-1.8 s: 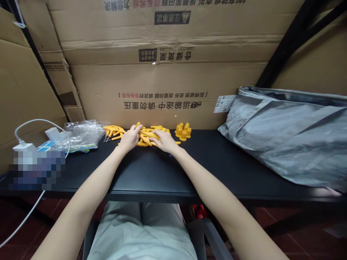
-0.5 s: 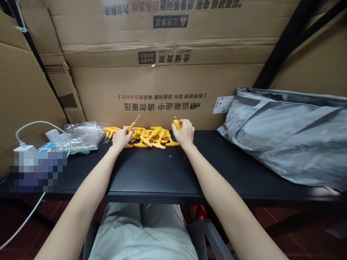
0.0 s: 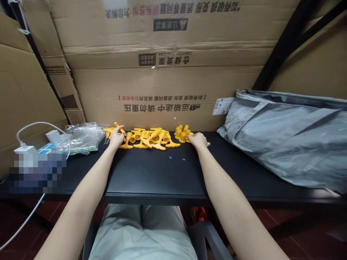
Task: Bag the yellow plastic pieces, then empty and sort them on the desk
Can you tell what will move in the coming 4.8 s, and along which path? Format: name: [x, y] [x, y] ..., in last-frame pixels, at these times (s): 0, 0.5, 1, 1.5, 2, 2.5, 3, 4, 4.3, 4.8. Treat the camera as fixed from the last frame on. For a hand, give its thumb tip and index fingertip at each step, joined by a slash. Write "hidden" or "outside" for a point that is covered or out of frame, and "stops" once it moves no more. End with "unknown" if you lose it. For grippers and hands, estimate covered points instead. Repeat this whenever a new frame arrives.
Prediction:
yellow T-handle corkscrew: [117, 129] [110, 127] [112, 131] [111, 131] [111, 130] [110, 130] [110, 130] [110, 130] hidden hidden
yellow T-handle corkscrew: [126, 146] [126, 146] [126, 146] [126, 146] [126, 146] [126, 146] [128, 146] [140, 132] stops
yellow plastic corkscrew sleeve: [128, 136] [128, 136] [128, 136] [128, 136] [128, 136] [128, 136] [129, 136] [152, 135] stops
left hand: [123, 134]/[125, 127] [116, 130]/[114, 126] [118, 138]/[120, 131] [119, 140]/[121, 135] [116, 139]/[119, 138] [118, 141]/[121, 138] [127, 141]/[125, 144] [145, 136]/[148, 135] [144, 136]/[145, 133] [142, 138]/[144, 132]
right hand: [189, 137]/[192, 137] [190, 141]/[193, 137] [186, 133]/[186, 131] [179, 133]/[179, 134] [178, 135]/[178, 135] [177, 135]/[177, 137] [176, 136]/[177, 137] [152, 139]/[151, 133] stops

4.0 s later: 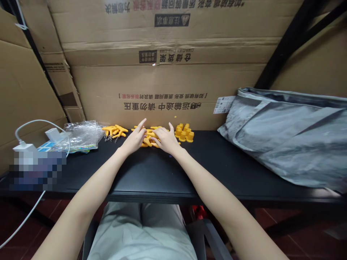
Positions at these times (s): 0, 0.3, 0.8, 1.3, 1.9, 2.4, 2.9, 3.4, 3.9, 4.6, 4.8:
yellow T-handle corkscrew: [140, 130] [140, 131] [140, 131] [140, 131] [140, 132] [140, 131] [140, 133] [140, 133] [137, 135] [119, 129] [117, 128]
yellow plastic corkscrew sleeve: [152, 134] [154, 134] [153, 134] [154, 135] [154, 135] [154, 135] [153, 136] [153, 136] [157, 136] [187, 140] [185, 141]
left hand: [145, 135]/[148, 134] [144, 134]/[145, 131] [142, 137]/[144, 131] [141, 137]/[143, 132] [141, 138]/[142, 133] [142, 138]/[142, 132] [141, 138]/[142, 131] [140, 138]/[142, 132] [138, 138]/[139, 132] [124, 132]/[125, 130] [124, 133]/[121, 126]
right hand: [152, 137]/[151, 132] [153, 137]/[153, 134] [152, 137]/[151, 133] [155, 136]/[151, 134] [154, 137]/[151, 135] [155, 137]/[152, 134] [153, 139]/[152, 135] [153, 140]/[150, 135] [156, 139]/[154, 136] [185, 139]/[187, 134] [183, 140]/[185, 134]

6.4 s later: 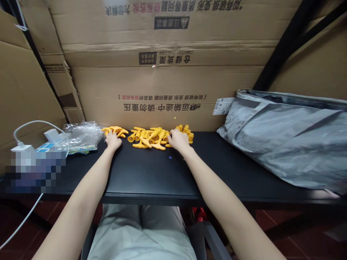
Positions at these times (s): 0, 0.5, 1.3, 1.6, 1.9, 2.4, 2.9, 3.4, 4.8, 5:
yellow T-handle corkscrew: [138, 129] [138, 129] [140, 126] [135, 126] [149, 124] [141, 125] [138, 132] [138, 132] [141, 135] [141, 135]
yellow plastic corkscrew sleeve: [131, 138] [131, 138] [131, 130] [133, 131] [147, 134] [154, 133] [153, 138] [153, 136] stops
left hand: [119, 140]/[118, 133] [128, 139]/[129, 140] [128, 129]/[130, 130] [131, 130]/[132, 131] [141, 131]/[141, 134] [149, 137]/[150, 136] [137, 137]/[143, 129] [138, 137]/[142, 132] [144, 141]/[142, 137] [143, 141]/[142, 138]
right hand: [169, 135]/[170, 135] [169, 135]/[169, 136] [158, 139]/[156, 139] [157, 140]/[154, 140] [152, 133]/[147, 134] [151, 132]/[149, 131] [148, 140]/[145, 136] [151, 139]/[149, 135] [156, 135]/[153, 134] [154, 138]/[152, 134]

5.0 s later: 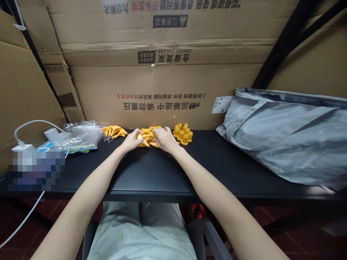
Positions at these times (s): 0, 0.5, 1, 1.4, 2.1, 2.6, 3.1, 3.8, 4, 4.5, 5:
yellow T-handle corkscrew: [140, 134] [141, 134] [139, 134] [136, 129] [118, 129] [115, 127] [115, 125] [114, 128] stops
yellow plastic corkscrew sleeve: [154, 134] [154, 134] [154, 134] [170, 124] [191, 140] stops
left hand: [143, 139]/[141, 136] [144, 140]/[142, 137] [142, 139]/[141, 136] [138, 132]/[137, 134] [123, 130]/[123, 126] [121, 131]/[121, 123] [119, 132]/[121, 128] [118, 137]/[120, 132] [119, 138]/[122, 132] stops
right hand: [154, 137]/[151, 133] [155, 136]/[152, 134] [154, 138]/[151, 135] [167, 125]/[168, 122] [194, 139]/[195, 136] [195, 139]/[195, 136] [188, 125]/[188, 127] [153, 143]/[147, 137] [153, 144]/[144, 138] [151, 144]/[143, 139] [149, 142]/[143, 139]

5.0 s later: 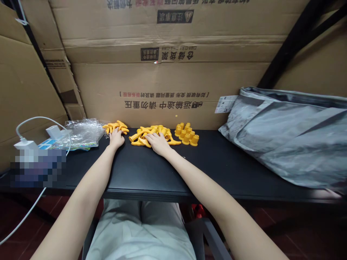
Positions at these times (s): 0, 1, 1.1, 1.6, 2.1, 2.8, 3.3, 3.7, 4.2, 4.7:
yellow T-handle corkscrew: [144, 142] [142, 132] [142, 132] [142, 132] [142, 133] [141, 132] [141, 133] [136, 131] [113, 126] [113, 127]
yellow plastic corkscrew sleeve: hidden [152, 134] [153, 134] [154, 134] [154, 134] [153, 134] [154, 134] [160, 130] stops
left hand: [122, 137]/[125, 133] [145, 140]/[145, 134] [145, 138]/[144, 133] [144, 138]/[143, 132] [143, 138]/[143, 131] [143, 137]/[143, 131] [143, 137]/[143, 130] [138, 133]/[138, 129] [118, 129]/[117, 124] [117, 133]/[119, 128]
right hand: [150, 140]/[144, 138] [151, 137]/[149, 136] [150, 136]/[149, 135] [153, 135]/[152, 134] [155, 136]/[153, 134] [154, 137]/[152, 133] [155, 137]/[152, 132] [160, 134]/[157, 130] stops

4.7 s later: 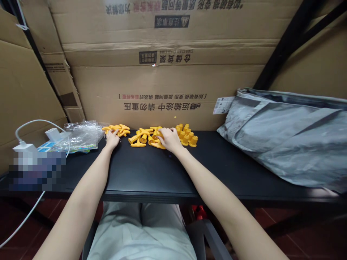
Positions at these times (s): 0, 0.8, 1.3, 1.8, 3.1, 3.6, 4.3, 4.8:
yellow plastic corkscrew sleeve: [160, 132] [166, 129] [180, 131] [178, 133] [175, 135] stops
yellow corkscrew with sleeve: [173, 143] [173, 143] [173, 143] [173, 143] [164, 138] [165, 136] [148, 127] [150, 139]
left hand: [117, 135]/[119, 130] [120, 136]/[121, 132] [119, 137]/[122, 133] [124, 140]/[127, 136] [134, 137]/[137, 135] [134, 137]/[136, 130] [151, 139]/[154, 137] [144, 134]/[150, 129]
right hand: [158, 136]/[158, 133] [164, 130]/[165, 128] [179, 133]/[179, 131] [176, 135]/[177, 133] [164, 139]/[166, 139] [164, 137]/[164, 136] [151, 131]/[152, 137] [147, 134]/[150, 138]

